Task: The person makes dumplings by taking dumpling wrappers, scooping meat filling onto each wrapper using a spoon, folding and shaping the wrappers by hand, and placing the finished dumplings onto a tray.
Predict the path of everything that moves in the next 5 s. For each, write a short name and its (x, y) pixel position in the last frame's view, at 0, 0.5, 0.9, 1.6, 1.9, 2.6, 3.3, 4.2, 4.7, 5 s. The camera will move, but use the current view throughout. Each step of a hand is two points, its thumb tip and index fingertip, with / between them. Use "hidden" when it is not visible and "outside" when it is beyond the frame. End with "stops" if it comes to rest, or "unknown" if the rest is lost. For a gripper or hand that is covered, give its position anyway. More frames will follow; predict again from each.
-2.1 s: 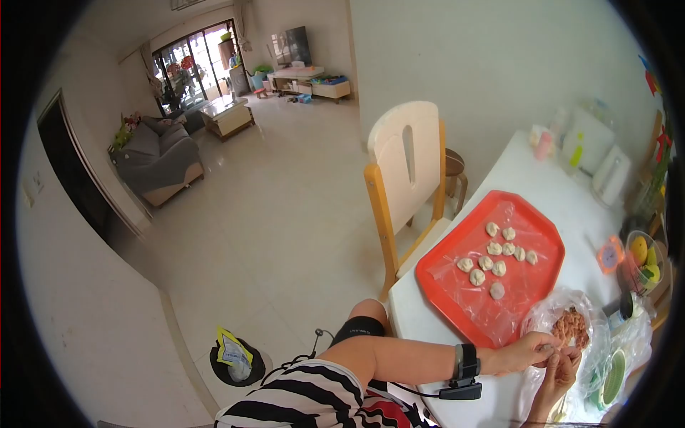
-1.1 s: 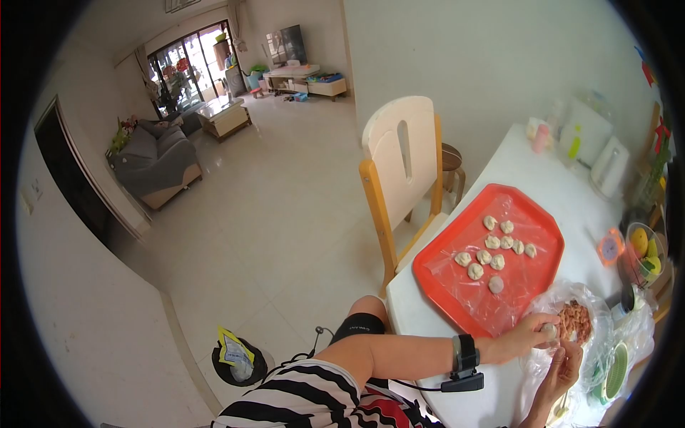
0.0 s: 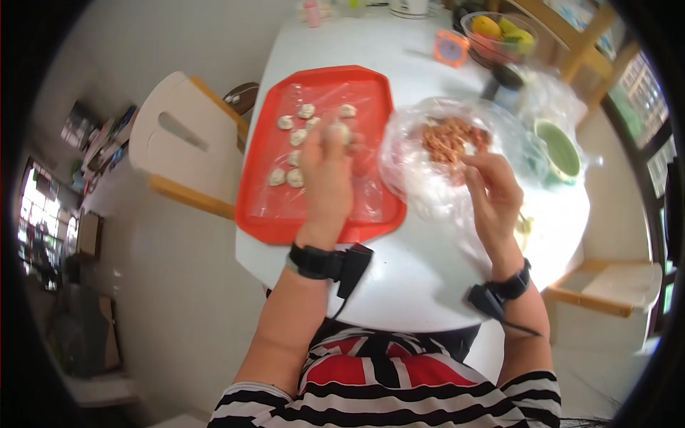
small folded dumpling: (337, 134) (302, 145) (306, 141) (314, 167) stops
dumpling wrapper / dumpling: hidden hidden hidden hidden hidden (517, 228) (529, 226) (427, 170) (428, 182) (438, 185)
small metal spoon: (521, 218) (521, 218) (519, 205) (519, 194) (518, 198) (518, 198) hidden (512, 194) (518, 166) (504, 156)
left hand: (337, 123)/(339, 106) (305, 136)/(314, 126) (313, 134)/(318, 121) (504, 272)/(532, 246) (485, 250)/(498, 238) (483, 251)/(488, 244) (504, 217)/(503, 197) (435, 154)/(435, 143) (432, 158)/(442, 154) (447, 168)/(454, 167)
right hand: (468, 166)/(466, 159) (573, 158)/(570, 147) (545, 228)/(546, 222) (546, 211)/(543, 206) (536, 235)/(542, 229) (514, 239)/(520, 236) (538, 214)/(537, 192) (542, 217)/(537, 209) (535, 186)/(539, 186) (523, 176)/(524, 173)

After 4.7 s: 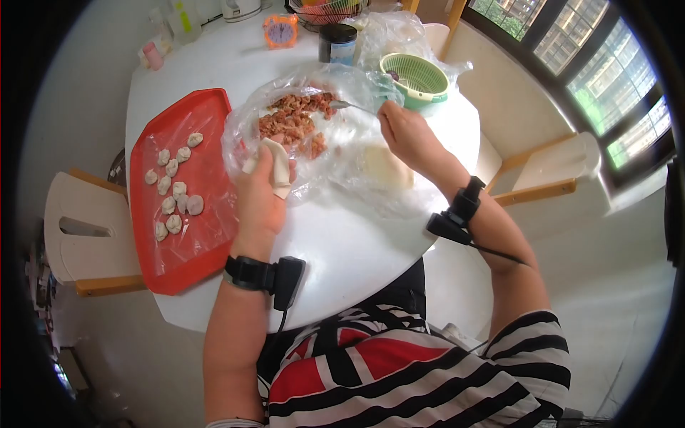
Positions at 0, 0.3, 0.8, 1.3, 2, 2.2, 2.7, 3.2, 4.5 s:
dumpling wrapper / dumpling: (272, 166) (280, 164) (288, 170) (288, 169) (299, 171) stops
small metal spoon: (360, 108) (346, 106) (340, 120) (341, 126) (326, 155) (330, 151) (339, 115) (337, 111) (347, 118)
left hand: (263, 144)/(276, 135) (279, 146)/(290, 141) (275, 149)/(294, 143) (271, 150)/(288, 142) (274, 153)/(299, 142) stops
right hand: (383, 117)/(388, 116) (370, 114)/(371, 111) (364, 119)/(364, 120) (364, 125)/(361, 132) (360, 159)/(354, 153) (368, 160)/(356, 151) (361, 118)/(362, 118) (370, 121)/(368, 118) (370, 116)/(367, 119)

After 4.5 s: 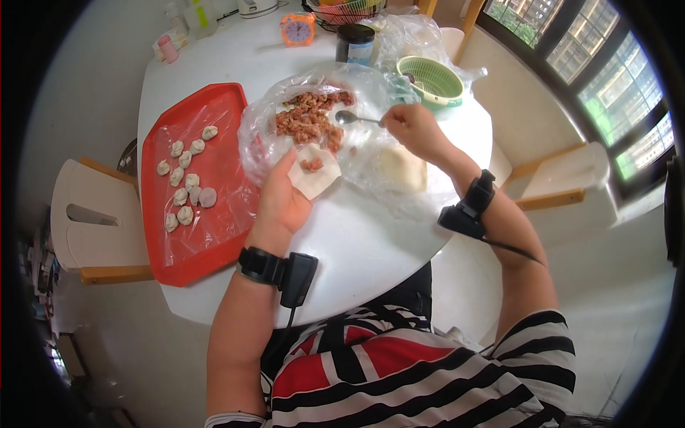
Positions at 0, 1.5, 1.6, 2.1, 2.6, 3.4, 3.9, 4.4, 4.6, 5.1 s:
small metal spoon: (364, 119) (362, 123) (362, 119) (371, 125) (368, 127) (360, 137) (339, 159) (341, 160) (335, 170) (388, 134)
right hand: (387, 117)/(383, 120) (381, 123)/(381, 129) (379, 122)/(378, 122) (392, 118)/(393, 123) (390, 125)/(387, 129) (387, 132)/(382, 139) (378, 168)/(367, 158) (385, 173)/(365, 158) (374, 175)/(363, 167) (416, 142)/(411, 139)

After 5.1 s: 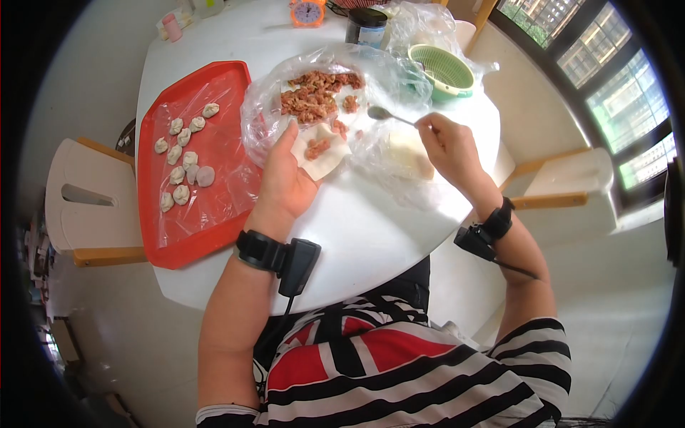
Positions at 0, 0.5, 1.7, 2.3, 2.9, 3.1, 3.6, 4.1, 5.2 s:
dumpling wrapper / dumpling: (319, 151) (326, 160) (311, 155) (323, 154) (339, 138) (336, 138) (349, 148) (351, 144) (337, 146)
small metal spoon: (398, 119) (414, 138) (414, 138) (414, 138) (414, 138) (414, 138) (414, 138) (414, 138) hidden
left hand: (291, 120)/(325, 119) (301, 119)/(336, 124) (293, 116)/(322, 134) (295, 115)/(347, 127) (333, 128)/(339, 115) (329, 127)/(336, 117) (340, 135)/(340, 128) (352, 144)/(348, 130) (345, 140)/(334, 123)
right hand: (426, 129)/(422, 125) (375, 171)/(368, 132) (330, 175)/(322, 170) (325, 151)/(322, 135) (345, 123)/(347, 121) (344, 126)/(345, 120) (366, 148)/(354, 129) (367, 141)/(371, 136) (359, 145)/(353, 134)

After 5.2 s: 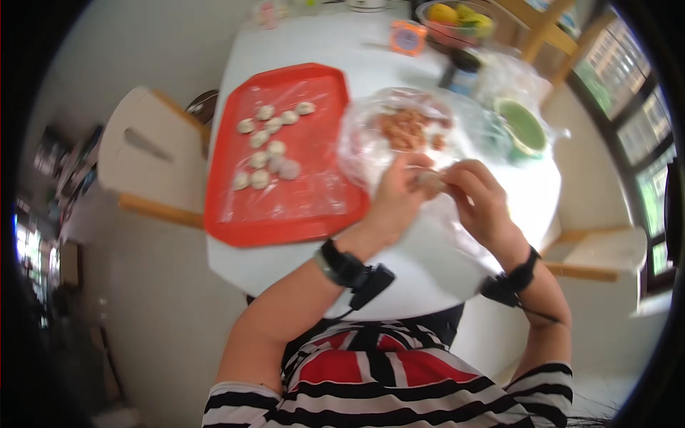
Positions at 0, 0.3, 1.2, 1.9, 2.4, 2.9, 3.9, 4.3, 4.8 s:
dumpling wrapper / dumpling: (430, 181) (426, 175) (432, 176) (438, 175) (433, 178) (433, 183) (434, 179) (439, 178) (379, 124)
left hand: (438, 177)/(430, 159) (432, 170)/(430, 159) (437, 174)/(435, 160) (439, 181)/(438, 168) (417, 153)/(432, 164) (427, 171)/(431, 169) (425, 166)/(435, 164) (439, 173)/(438, 165) (375, 116)/(387, 112)
right hand: (450, 185)/(449, 175) (444, 176)/(441, 170) (451, 175)/(445, 167) (454, 185)/(452, 183) (455, 183)/(460, 179) (449, 188)/(454, 187) (455, 174)/(449, 175) (451, 175)/(450, 176) (513, 194)/(514, 186)

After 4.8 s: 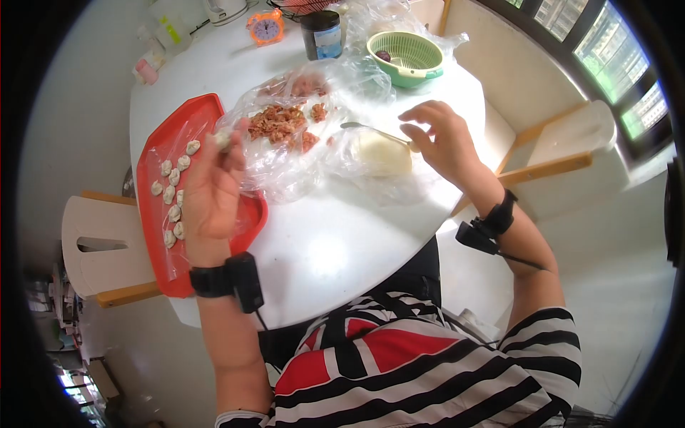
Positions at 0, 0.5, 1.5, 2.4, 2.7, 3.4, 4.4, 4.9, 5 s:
dumpling wrapper / dumpling: (224, 139) (146, 174) (163, 180) (175, 173) stops
small metal spoon: (377, 131) (364, 127) (376, 126) (391, 125) (390, 117) (382, 115) stops
left hand: (210, 138)/(226, 125) (135, 172)/(140, 165) (148, 158)/(152, 149) (354, 186)/(344, 184) (353, 173)/(345, 156) (354, 182)/(339, 132) (344, 174)/(339, 136) (347, 186)/(353, 176) (346, 187)/(353, 179)
right hand: (406, 127)/(405, 118) (407, 144)/(408, 133) (409, 141)/(413, 138) (404, 147)/(401, 133) (417, 125)/(407, 122) (394, 136)/(393, 125) (393, 179)/(391, 161) (395, 180)/(394, 172) (393, 179)/(394, 172)

